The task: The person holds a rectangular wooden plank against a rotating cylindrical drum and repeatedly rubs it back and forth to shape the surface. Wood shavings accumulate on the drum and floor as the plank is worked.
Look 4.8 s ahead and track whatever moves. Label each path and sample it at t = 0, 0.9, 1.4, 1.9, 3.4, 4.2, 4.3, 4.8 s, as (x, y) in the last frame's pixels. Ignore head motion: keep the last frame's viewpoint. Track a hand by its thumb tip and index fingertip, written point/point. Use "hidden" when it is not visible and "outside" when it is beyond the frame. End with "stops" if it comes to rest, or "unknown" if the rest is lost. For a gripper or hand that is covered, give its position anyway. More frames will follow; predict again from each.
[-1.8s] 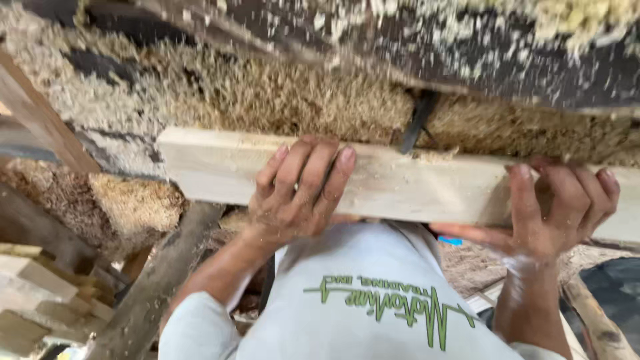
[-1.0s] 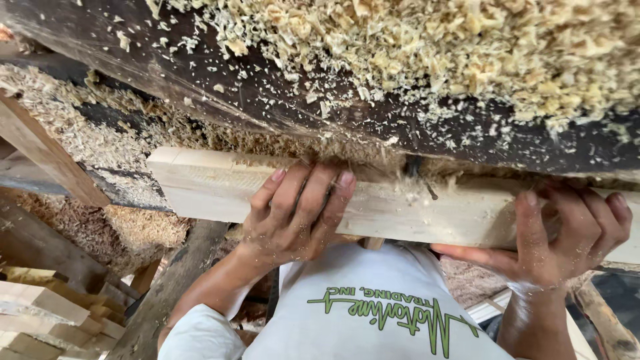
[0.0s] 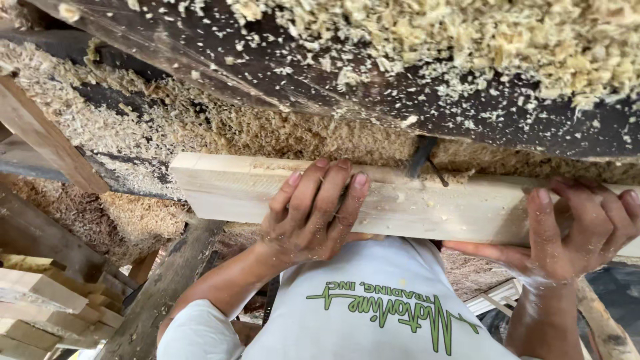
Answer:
pale rectangular wooden plank: (415, 204) (415, 237) (416, 212) (416, 205) (417, 213) (424, 217) (422, 213) (428, 203)
left hand: (350, 192)/(359, 176) (379, 268)/(353, 190) (355, 194)/(365, 182) (361, 198)/(368, 176) (380, 238)/(369, 196) (374, 215)/(374, 188) (376, 226)/(374, 184) (381, 230)/(372, 175)
right hand: (460, 248)/(527, 191) (460, 248)/(523, 196) (457, 250)/(530, 196) (463, 246)/(541, 192) (466, 253)/(537, 202) (482, 256)/(549, 201) (485, 252)/(554, 196) (481, 251)/(539, 194)

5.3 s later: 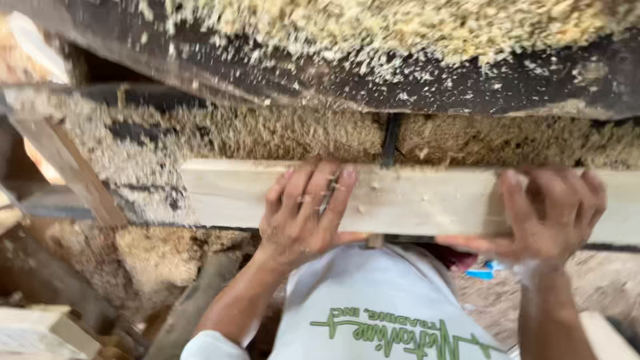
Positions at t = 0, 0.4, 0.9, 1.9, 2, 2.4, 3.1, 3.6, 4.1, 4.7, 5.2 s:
pale rectangular wooden plank: (412, 200) (399, 161) (401, 202) (400, 170) (387, 154) (382, 170) (383, 180) (408, 172) (408, 176) (426, 174) (407, 177)
left hand: (377, 214)/(355, 138) (362, 206)/(351, 138) (353, 212)/(335, 143) (354, 154)/(338, 101) (350, 200)/(331, 128) (338, 206)/(318, 138) (336, 208)/(320, 139) (373, 209)/(365, 141) (367, 196)/(347, 134) (392, 206)/(382, 146) (363, 202)/(347, 140)
right hand: (445, 198)/(500, 146) (437, 219)/(499, 154) (425, 222)/(500, 164) (415, 194)/(490, 118) (417, 217)/(492, 143) (424, 224)/(493, 166) (409, 227)/(478, 168) (449, 223)/(517, 161) (438, 221)/(505, 150) (473, 207)/(543, 148) (440, 218)/(511, 148)

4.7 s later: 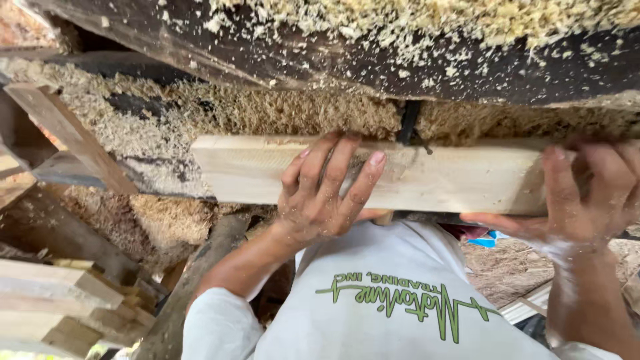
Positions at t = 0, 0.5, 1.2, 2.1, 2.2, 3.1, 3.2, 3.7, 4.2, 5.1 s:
pale rectangular wooden plank: (425, 177) (405, 181) (365, 237) (361, 204) (366, 195) (358, 180) (359, 178) (357, 175) (361, 220) (357, 177)
left hand: (389, 212)/(377, 153) (359, 208)/(340, 149) (296, 246)/(273, 258) (331, 238)/(313, 190) (342, 231)/(324, 174) (349, 209)/(323, 145) (347, 212)/(321, 148) (339, 210)/(309, 148) (357, 234)/(312, 159) (343, 197)/(315, 138)
right hand: (476, 207)/(554, 149) (442, 217)/(516, 152) (489, 258)/(551, 231) (438, 236)/(501, 178) (437, 233)/(502, 170) (441, 225)/(504, 161) (443, 226)/(505, 163) (447, 222)/(513, 160) (422, 240)/(494, 167) (450, 224)/(513, 161)

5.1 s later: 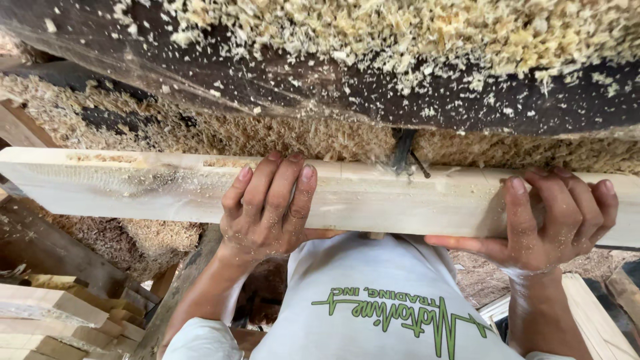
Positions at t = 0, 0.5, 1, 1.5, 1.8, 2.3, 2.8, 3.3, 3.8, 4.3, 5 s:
pale rectangular wooden plank: (350, 197) (350, 195) (356, 227) (356, 206) (356, 197) (361, 211) (364, 218) (361, 195) (359, 198) (359, 218) (362, 202)
left hand: (336, 221)/(306, 163) (337, 228)/(308, 165) (350, 253)/(311, 191) (318, 200)/(316, 176) (327, 200)/(322, 165) (365, 252)/(321, 189) (358, 248)/(328, 188) (360, 224)/(332, 165) (366, 241)/(330, 176) (363, 254)/(330, 195) (361, 234)/(338, 174)
right hand: (443, 239)/(506, 181) (447, 237)/(516, 179) (439, 253)/(506, 194) (454, 243)/(512, 185) (447, 237)/(514, 182) (483, 237)/(550, 180) (457, 245)/(518, 189) (461, 236)/(529, 173) (476, 240)/(543, 183) (454, 250)/(516, 199) (467, 240)/(536, 179)

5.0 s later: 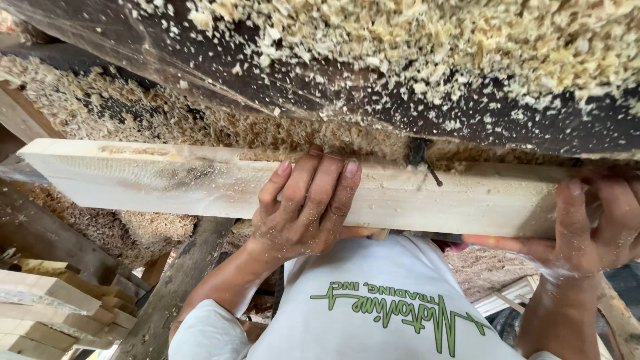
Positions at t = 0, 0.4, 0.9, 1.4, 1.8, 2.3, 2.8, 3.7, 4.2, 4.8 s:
pale rectangular wooden plank: (375, 195) (370, 196) (367, 204) (366, 198) (364, 193) (368, 209) (367, 199) (369, 208) (366, 202) (361, 203)
left hand: (373, 229)/(352, 164) (375, 242)/(343, 175) (355, 233)/(317, 175) (351, 225)/(320, 161) (345, 218)/(317, 158) (354, 240)/(310, 179) (349, 232)/(324, 171) (361, 236)/(322, 173) (354, 232)/(319, 167) (341, 238)/(295, 179)
right hand: (483, 238)/(565, 175) (481, 251)/(565, 202) (479, 248)/(560, 193) (488, 245)/(562, 184) (493, 239)/(573, 181) (496, 237)/(570, 180) (490, 241)/(567, 184) (501, 244)/(574, 178) (493, 241)/(564, 190) (481, 231)/(543, 172)

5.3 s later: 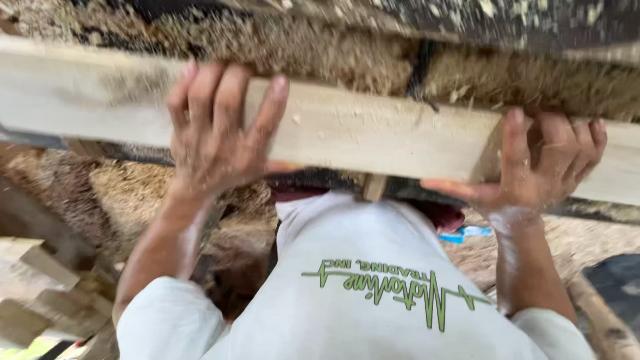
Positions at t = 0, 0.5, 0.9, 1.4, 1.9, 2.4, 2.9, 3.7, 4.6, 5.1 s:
pale rectangular wooden plank: (335, 129) (354, 127) (361, 154) (353, 141) (376, 139) (351, 116) (341, 150) (329, 152) (332, 137) (329, 133)
left hand: (303, 164)/(279, 86) (339, 170)/(326, 89) (361, 183)/(347, 106) (330, 168)/(310, 99) (364, 168)/(355, 102) (334, 165)/(316, 86) (318, 172)/(296, 98) (331, 182)/(304, 110) (335, 167)/(304, 91) (341, 160)/(306, 74)
right hand: (430, 190)/(505, 124) (457, 195)/(536, 128) (458, 189)/(521, 119) (436, 191)/(498, 122) (475, 186)/(550, 120) (437, 182)/(505, 117) (433, 200)/(502, 123) (454, 208)/(521, 142) (457, 196)/(530, 120) (457, 180)/(535, 103)

